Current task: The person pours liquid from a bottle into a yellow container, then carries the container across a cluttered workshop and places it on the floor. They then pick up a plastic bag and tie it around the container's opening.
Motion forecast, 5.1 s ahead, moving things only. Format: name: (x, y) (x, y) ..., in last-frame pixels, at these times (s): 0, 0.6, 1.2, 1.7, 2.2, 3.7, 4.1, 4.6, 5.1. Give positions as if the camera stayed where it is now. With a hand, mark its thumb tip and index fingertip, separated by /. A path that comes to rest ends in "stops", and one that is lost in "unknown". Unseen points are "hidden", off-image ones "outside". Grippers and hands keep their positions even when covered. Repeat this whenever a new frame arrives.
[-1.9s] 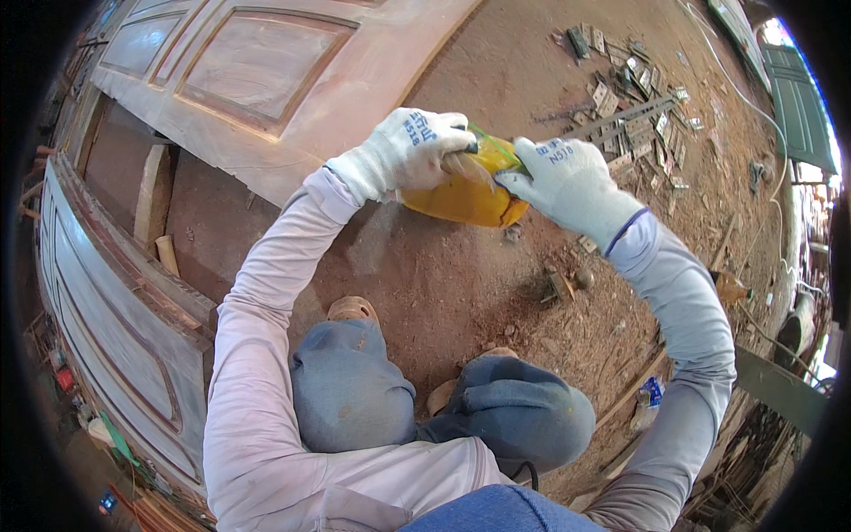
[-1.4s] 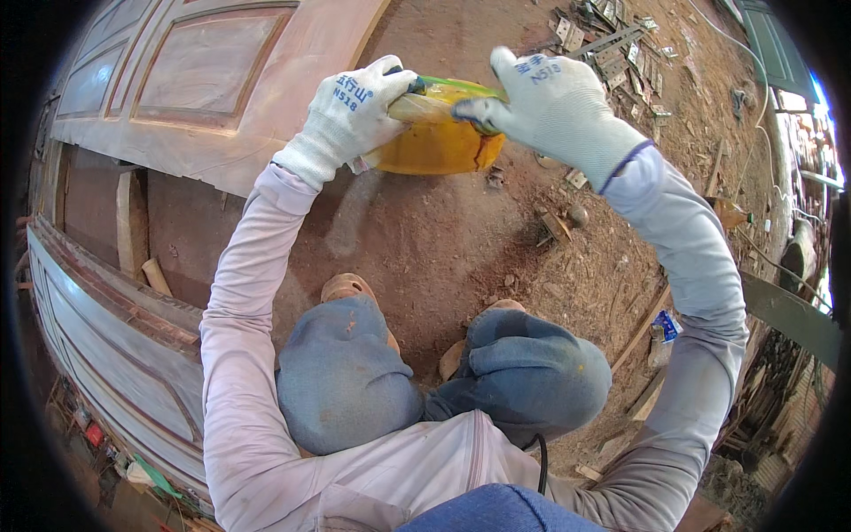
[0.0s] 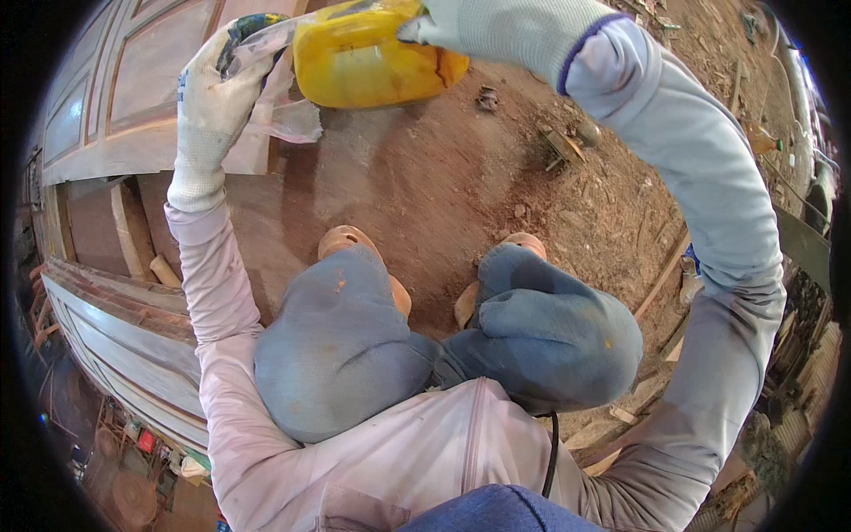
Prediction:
translucent plastic bag: (282, 93) (292, 86) (407, 40) outside (781, 95) (461, 1) (431, 18) (464, 27) (457, 21)
green plastic strap: (356, 7) (475, 127) (525, 81) (535, 118) stops
small green cap: hidden (461, 169) (440, 179) stops
left hand: (271, 44)/(274, 24) (231, 8)/outside outside unknown
right hand: (434, 33)/outside (451, 183)/(461, 161) (514, 111)/(572, 51) (680, 26)/(659, 16) outside outside outside (451, 5)/outside (506, 60)/(522, 56)

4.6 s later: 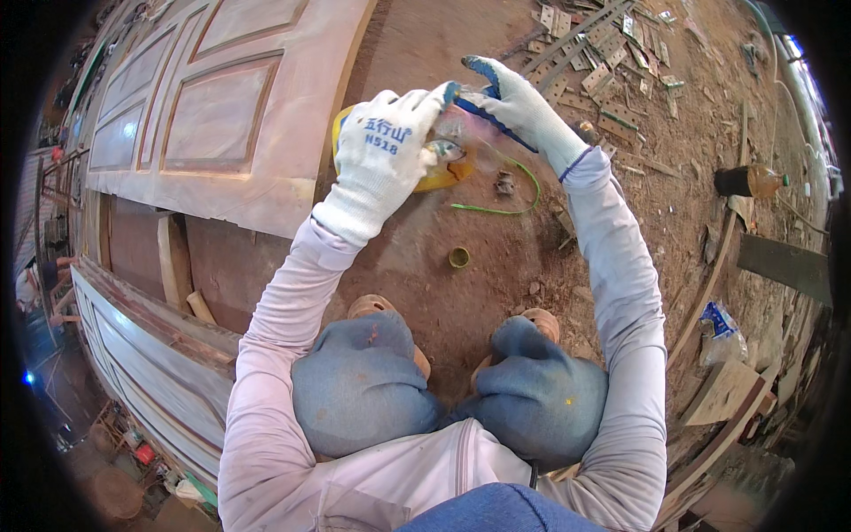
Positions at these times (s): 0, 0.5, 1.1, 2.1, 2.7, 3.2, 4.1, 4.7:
translucent plastic bag: (459, 133) (451, 131) hidden (455, 131) (445, 126) (422, 111) (449, 136) (454, 134)
green plastic strap: (529, 203) (529, 203) (566, 178) (449, 103) (489, 138) (427, 116) (448, 134) (483, 120)
left hand: (440, 153)/(446, 90) (382, 185)/(319, 89) (469, 218)/(484, 134) (433, 158)/(426, 147) (463, 154)/(439, 127) (473, 164)/(417, 110) (437, 163)/(420, 141) (458, 182)/(462, 176)
right hand: (460, 100)/(468, 60) (517, 143)/(531, 138) (580, 194)/(583, 179) (454, 92)/(473, 85) (499, 153)/(504, 145) (446, 141)/(453, 133) (493, 106)/(510, 109) (496, 122)/(501, 117)

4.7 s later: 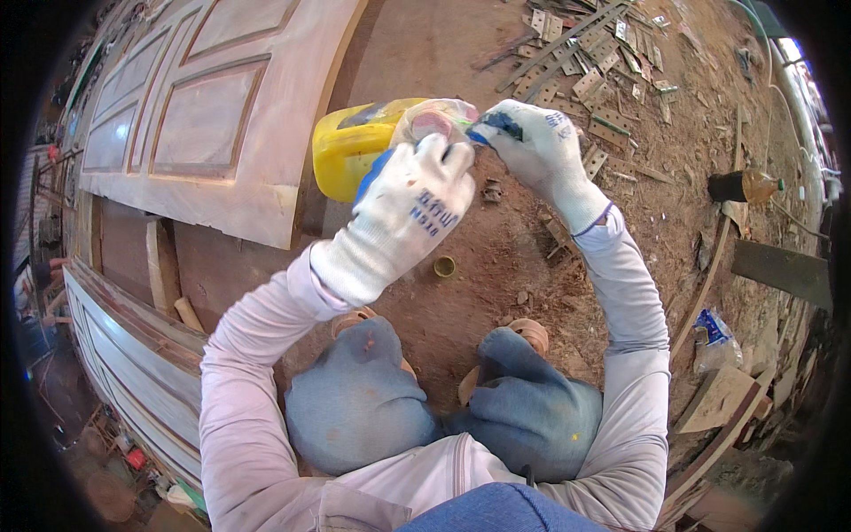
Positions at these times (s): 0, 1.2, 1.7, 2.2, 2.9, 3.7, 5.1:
green plastic strap: (465, 125) (472, 112) (498, 88) (489, 72) (490, 78) (444, 39) (485, 114)
left hand: (439, 190)/(442, 183) (468, 98)/(459, 102) (463, 96)/(447, 96) (448, 80)/(447, 86) (472, 77)/(471, 80) (439, 49)/(447, 47) (473, 103)/(468, 100)
right hand: (479, 127)/(485, 122) (447, 155)/(456, 147) (483, 109)/(496, 112) (443, 106)/(438, 114) (466, 120)/(460, 124) (458, 107)/(458, 94) (453, 152)/(449, 159)

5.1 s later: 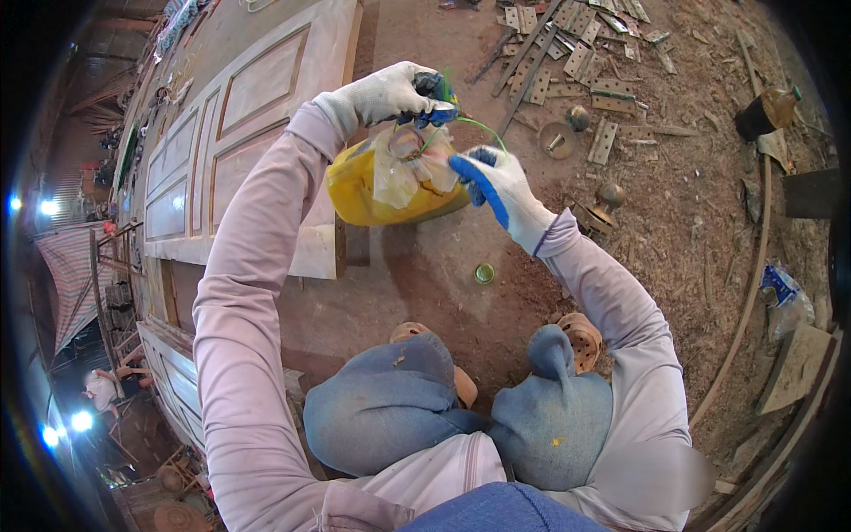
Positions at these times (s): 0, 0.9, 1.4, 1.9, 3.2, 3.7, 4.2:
green plastic strap: (468, 121) (444, 104) (445, 112) (439, 123) (439, 155) (461, 147) (463, 168)
left hand: (449, 115)/(448, 114) (440, 113)/(447, 107) (453, 99)/(452, 111) (431, 125)/(450, 110) (407, 97)/(414, 93) (434, 92)/(431, 99) (423, 120)/(438, 101)
right hand: (450, 164)/(453, 171) (454, 103)/(439, 120) (472, 104)/(470, 88) (451, 125)/(444, 108) (466, 179)/(469, 184) (485, 159)/(506, 95) (448, 172)/(439, 155)

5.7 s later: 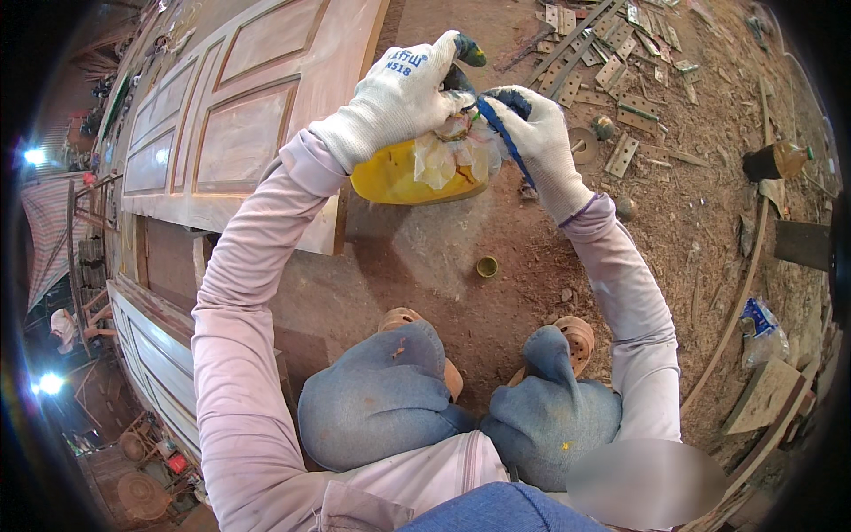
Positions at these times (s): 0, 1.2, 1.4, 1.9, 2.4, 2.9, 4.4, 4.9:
yellow plastic jerrycan: (416, 168) (416, 168) (416, 168) (416, 168) (416, 168) (416, 168) (428, 158) (690, 93)
translucent plastic bag: (452, 152) (452, 152) (452, 152) (452, 152) (452, 152) (452, 152) (456, 147) (722, 28)
green plastic strap: (472, 113) (475, 119) (479, 118) (462, 111) (473, 115) (474, 128) (449, 200) (661, 76)
small green cap: (487, 266) (487, 266) (487, 266) (487, 266) (487, 266) (487, 266) (590, 277) (728, 282)
left hand: (465, 94)/(466, 61) (444, 109)/(454, 95) (454, 111)/(457, 93) (440, 97)/(429, 80) (451, 89)/(451, 73) (446, 83)/(447, 68) (404, 201)/(384, 188) (658, 101)/(636, 113)
right hand: (487, 103)/(481, 101) (482, 102)/(462, 106) (484, 119)/(471, 112) (486, 141)/(481, 147) (494, 133)/(494, 131) (490, 162)/(486, 151) (596, 297)/(635, 251) (766, 280)/(784, 240)

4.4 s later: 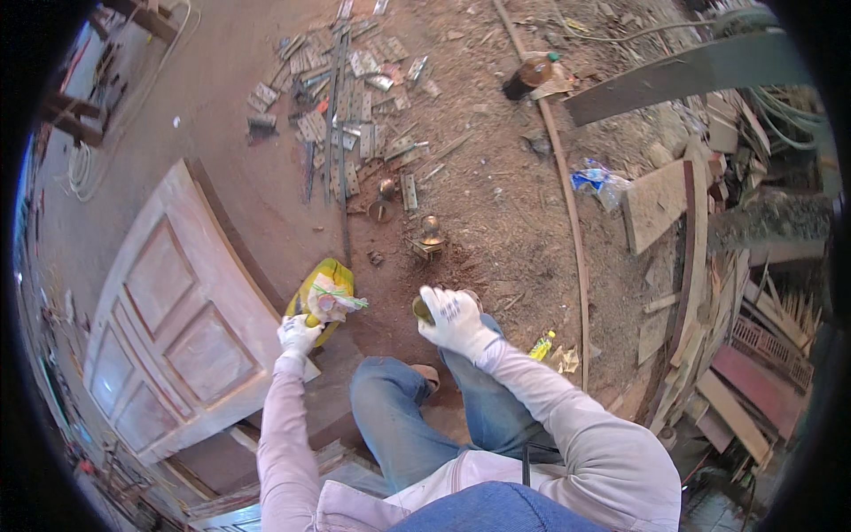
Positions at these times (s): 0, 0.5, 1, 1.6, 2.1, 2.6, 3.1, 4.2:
yellow plastic jerrycan: (319, 301) (410, 193) (480, 55) (467, 59) (464, 47) stops
translucent plastic bag: (330, 298) (403, 146) (467, 35) (459, 37) outside hidden hidden hidden
green plastic strap: (343, 303) (392, 163) (440, 46) hidden hidden hidden hidden hidden
small green cap: (423, 309) (496, 255) (519, 198) (501, 184) outside hidden hidden hidden
left hand: (326, 325)/(311, 324) (395, 205)/(390, 214) (472, 65)/(465, 74) (470, 86)/(438, 101) (205, 36)/(243, 36) (87, 75)/(100, 64) unknown
right hand: (425, 323)/(427, 296) (488, 275)/(498, 237) (520, 211)/(523, 182) (492, 199)/(497, 177) (227, 32)/(237, 7) unknown

